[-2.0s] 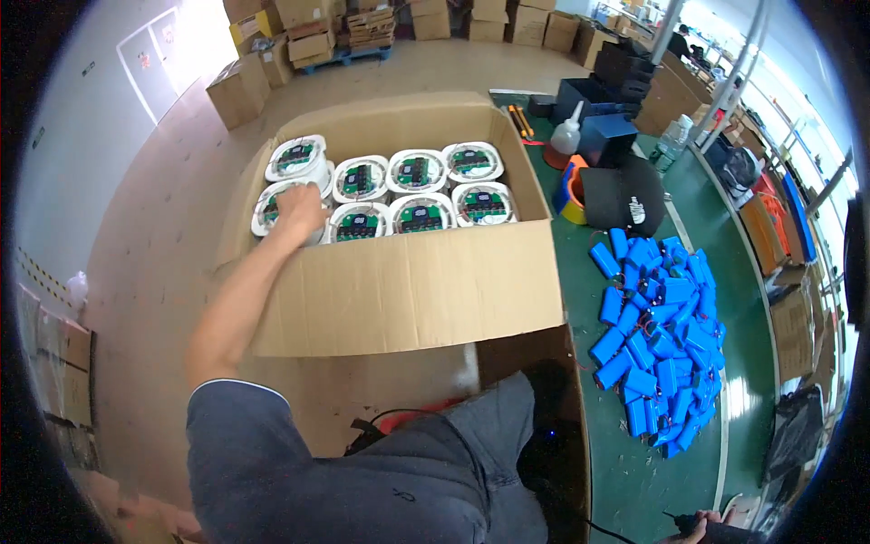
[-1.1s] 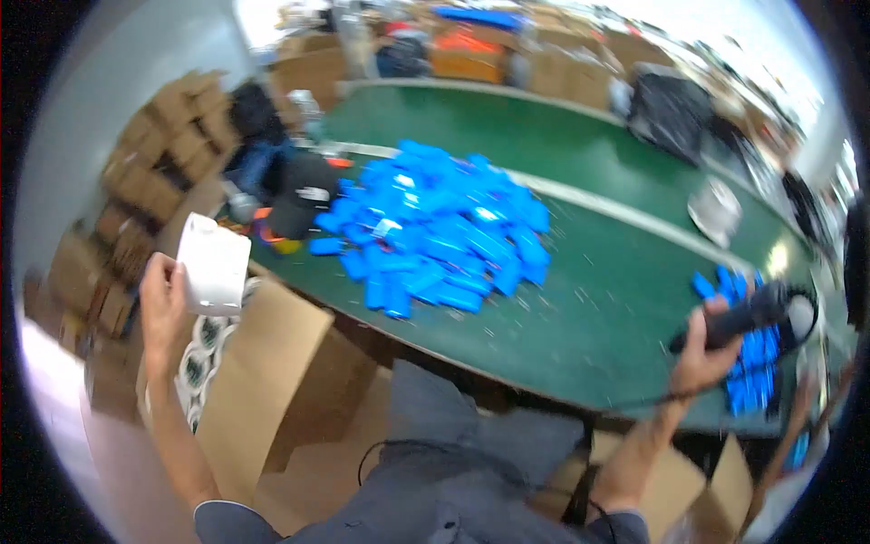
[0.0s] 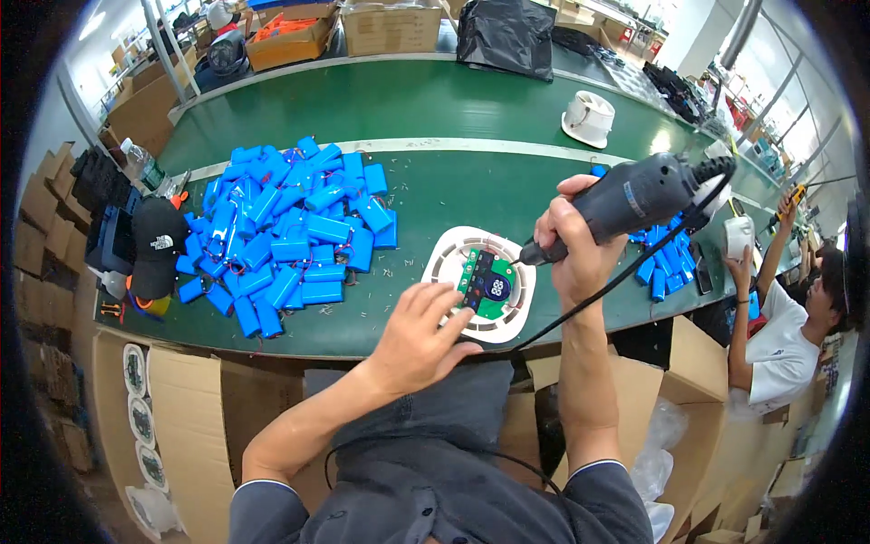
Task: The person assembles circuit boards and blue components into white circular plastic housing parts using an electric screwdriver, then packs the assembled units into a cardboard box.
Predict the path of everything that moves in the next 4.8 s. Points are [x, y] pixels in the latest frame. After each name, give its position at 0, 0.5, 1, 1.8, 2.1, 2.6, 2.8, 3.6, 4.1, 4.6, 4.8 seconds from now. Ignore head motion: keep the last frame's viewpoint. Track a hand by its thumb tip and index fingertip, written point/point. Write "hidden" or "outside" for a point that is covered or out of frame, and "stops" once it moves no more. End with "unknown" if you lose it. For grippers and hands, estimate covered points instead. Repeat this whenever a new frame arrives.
dark gray electric screwdriver: [618, 204] [626, 239] [605, 243] [621, 253] [618, 250] [616, 233] [630, 241] [558, 195] [556, 172] [549, 175] [538, 168]
left hand: [470, 347]/[470, 309] [463, 337]/[480, 318] [463, 338]/[479, 319] [463, 337]/[479, 320] [463, 337]/[479, 320] [464, 338]/[480, 318] [469, 345]/[481, 320] [465, 343]/[470, 323] stops
right hand: [556, 203]/[563, 187] [569, 246]/[574, 224] [539, 255]/[549, 231] [567, 255]/[578, 232] [565, 253]/[575, 234] [544, 250]/[559, 233] [589, 244]/[591, 217] [514, 202]/[522, 178] [522, 168]/[532, 150] [517, 174]/[524, 158] [504, 173]/[512, 161]

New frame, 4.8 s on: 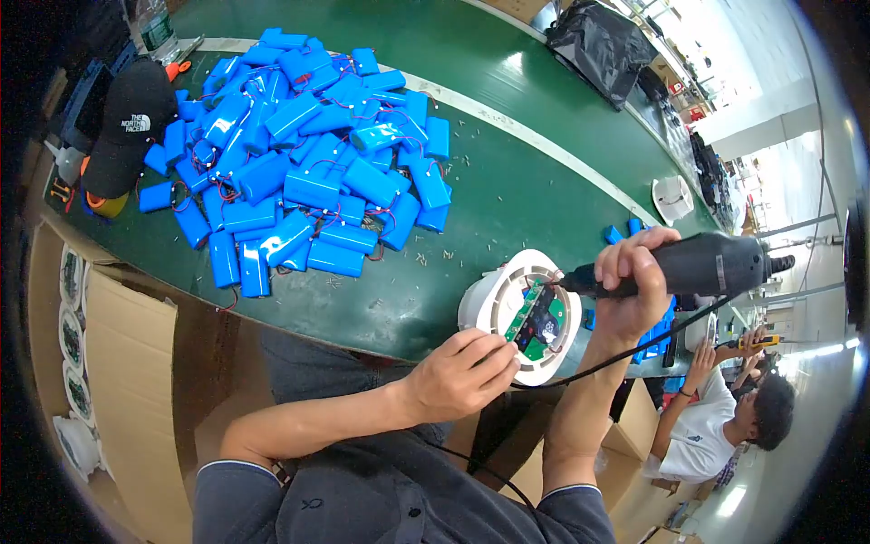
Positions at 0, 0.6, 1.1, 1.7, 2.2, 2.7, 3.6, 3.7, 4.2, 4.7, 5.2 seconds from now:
white round plastic housing with circuit board: [522, 317] [544, 328] [537, 258] [564, 340] [542, 323] [542, 325] [543, 330] [539, 326] [526, 314] stops
dark gray electric screwdriver: [674, 268] [711, 310] [715, 416] [670, 371] [661, 350] [646, 340] [664, 340] [682, 363] [651, 353] [641, 349] [638, 326]
left hand: [498, 379]/[513, 362] [500, 371]/[522, 359] [488, 207]/[487, 208] [521, 298]/[549, 256] [547, 317]/[573, 298] unknown
right hand: [643, 252]/[648, 239] [683, 287]/[690, 268] [708, 401]/[719, 383] [626, 365]/[638, 341] [620, 332]/[633, 317] [606, 323]/[621, 311] [623, 324]/[638, 310] [635, 346]/[651, 326] [604, 343]/[618, 322] [600, 334]/[613, 318] [586, 316]/[595, 310]

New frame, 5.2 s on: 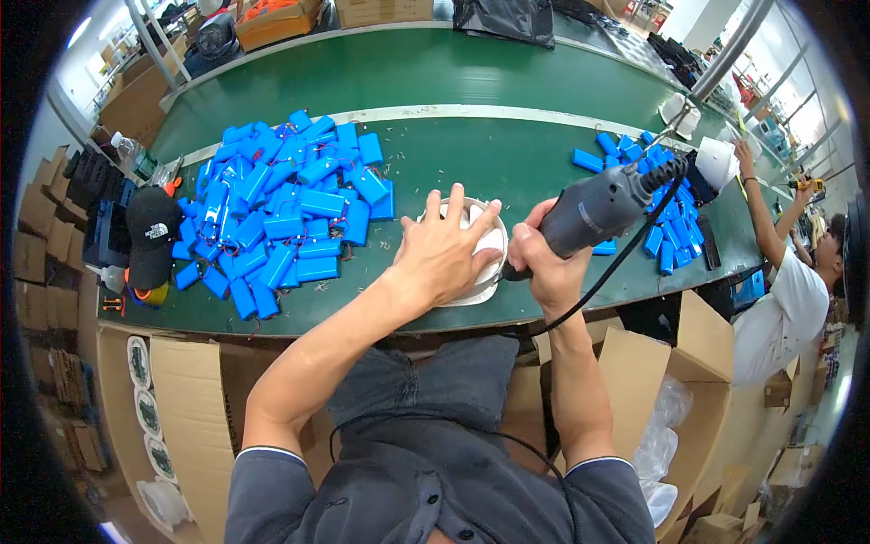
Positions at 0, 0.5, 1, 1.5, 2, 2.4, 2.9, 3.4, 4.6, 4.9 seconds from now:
dark gray electric screwdriver: [585, 218] [628, 240] [652, 252] [679, 266] [606, 224] [601, 224] [595, 215] [647, 244] [573, 238] [574, 235]
left hand: [491, 253]/[495, 205] [476, 232]/[424, 190] [495, 242]/[503, 204] [510, 273]/[504, 261] [379, 209]/[373, 183] [469, 231]/[474, 183] [476, 240]/[464, 195] [496, 255]/[503, 203] [483, 248]/[465, 200] [480, 243]/[463, 199]
right hand: [517, 229]/[526, 221] [553, 247]/[566, 221] unknown

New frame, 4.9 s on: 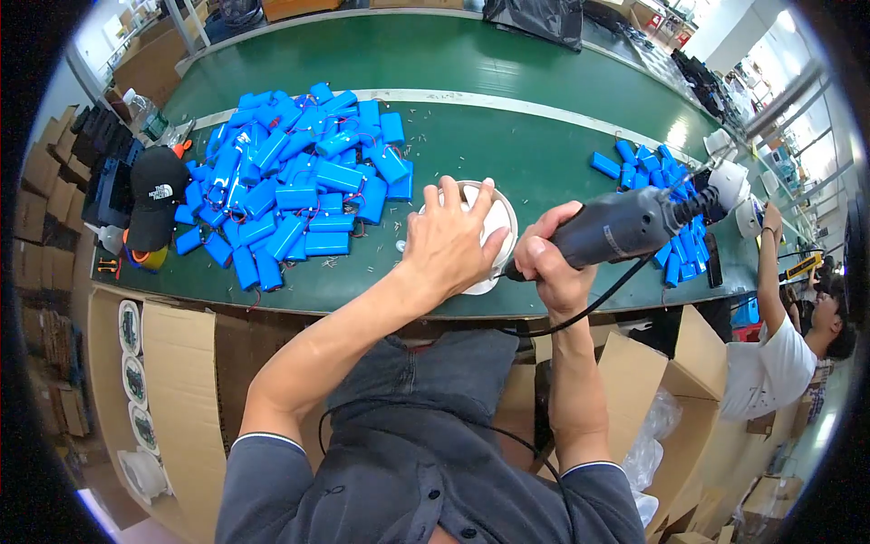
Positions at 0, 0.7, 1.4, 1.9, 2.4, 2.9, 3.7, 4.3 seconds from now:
dark gray electric screwdriver: [600, 233] [639, 213] [686, 180] [699, 111] [715, 184] [762, 274] [733, 223] [708, 37]
left hand: [499, 232]/[487, 186] [495, 225]/[493, 184] [511, 283]/[525, 261] [509, 281]/[521, 260] [513, 290]/[525, 266] [503, 290]/[514, 267] [494, 289]/[505, 269] [591, 289]/[619, 257]
right hand: [530, 242]/[543, 229] [589, 208]/[598, 189] [737, 149]/[705, 141] [742, 80]/[718, 78] [782, 191]/[735, 90] [804, 316]/[825, 187] [781, 210]/[757, 159] [761, 14]/[738, 6]

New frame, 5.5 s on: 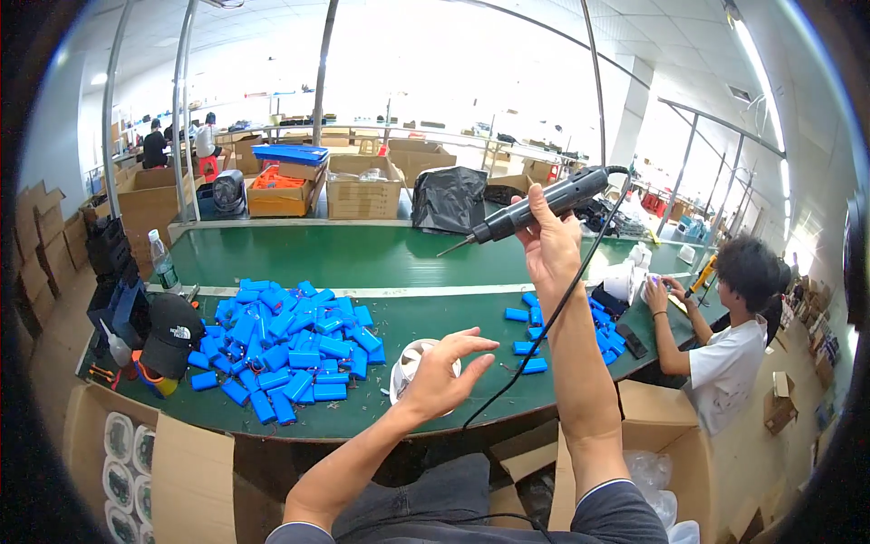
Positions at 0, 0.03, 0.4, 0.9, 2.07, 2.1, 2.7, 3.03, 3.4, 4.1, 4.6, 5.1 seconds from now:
white round plastic housing with circuit board: [423, 374] [423, 374] [423, 374] [423, 374] [438, 337] [440, 337] [427, 333] [424, 323] [433, 316] [437, 311] [412, 308] [394, 310]
dark gray electric screwdriver: [540, 205] [539, 206] [548, 223] [542, 305] [495, 308] stops
left hand: [488, 361]/[493, 347] [488, 361]/[493, 347] [492, 367]/[497, 353] [397, 363]/[392, 345] [441, 342]/[417, 330] [442, 342]/[419, 331] [390, 347]/[411, 351] [385, 357]/[416, 354] [396, 355]/[436, 355] [423, 319]/[391, 308] [386, 307]/[416, 309] [370, 320]/[405, 314]
right hand: [536, 189]/[543, 193] [536, 190]/[543, 193] [523, 215]/[547, 209] [533, 331]/[528, 286] [471, 348]/[469, 340] [472, 346]/[471, 336] [457, 299]/[458, 308] [451, 280]/[456, 283] [459, 272]/[464, 276] [477, 303]/[471, 304] [450, 288]/[443, 298] [428, 325]/[422, 309]

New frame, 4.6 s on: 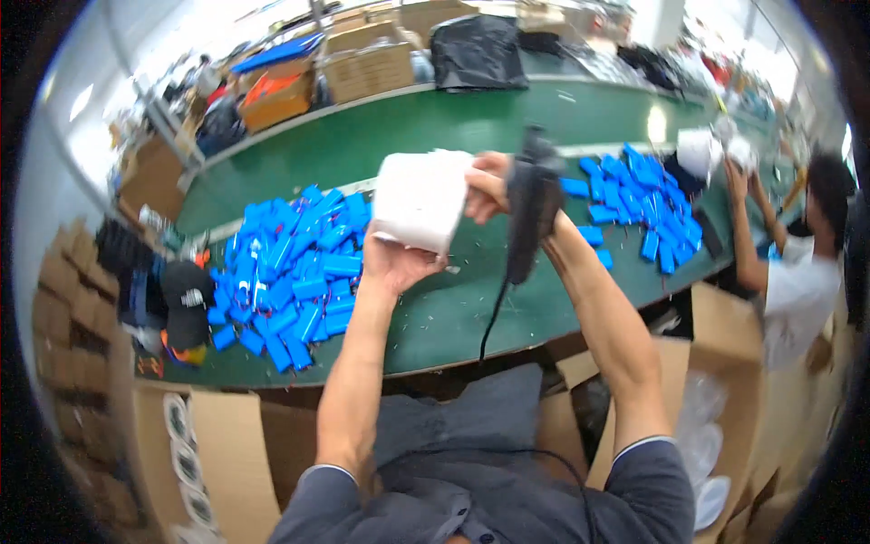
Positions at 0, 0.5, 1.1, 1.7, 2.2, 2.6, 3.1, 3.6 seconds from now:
white round plastic housing with circuit board: [421, 203] [409, 213] [403, 206] [405, 214] [438, 210] [447, 192] [433, 94] [413, 124]
dark gray electric screwdriver: [533, 201] [533, 201] [533, 201] [533, 201] [533, 201] [533, 201] [576, 214] [630, 203]
blue battery pack: hidden hidden [406, 216] [429, 235] stops
left hand: [391, 205]/[434, 199] [369, 229]/[415, 211] [363, 223]/[411, 206] [363, 215]/[404, 201] [360, 208]/[397, 198] [371, 185]/[395, 178] [416, 97]/[427, 109] [397, 100]/[389, 119]
right hand: [473, 167]/[466, 180] [442, 229]/[435, 203] [451, 204]/[435, 197] [452, 240]/[449, 199] [460, 224]/[458, 207] [493, 221]/[487, 204] [584, 300]/[566, 247] [628, 248]/[657, 206]

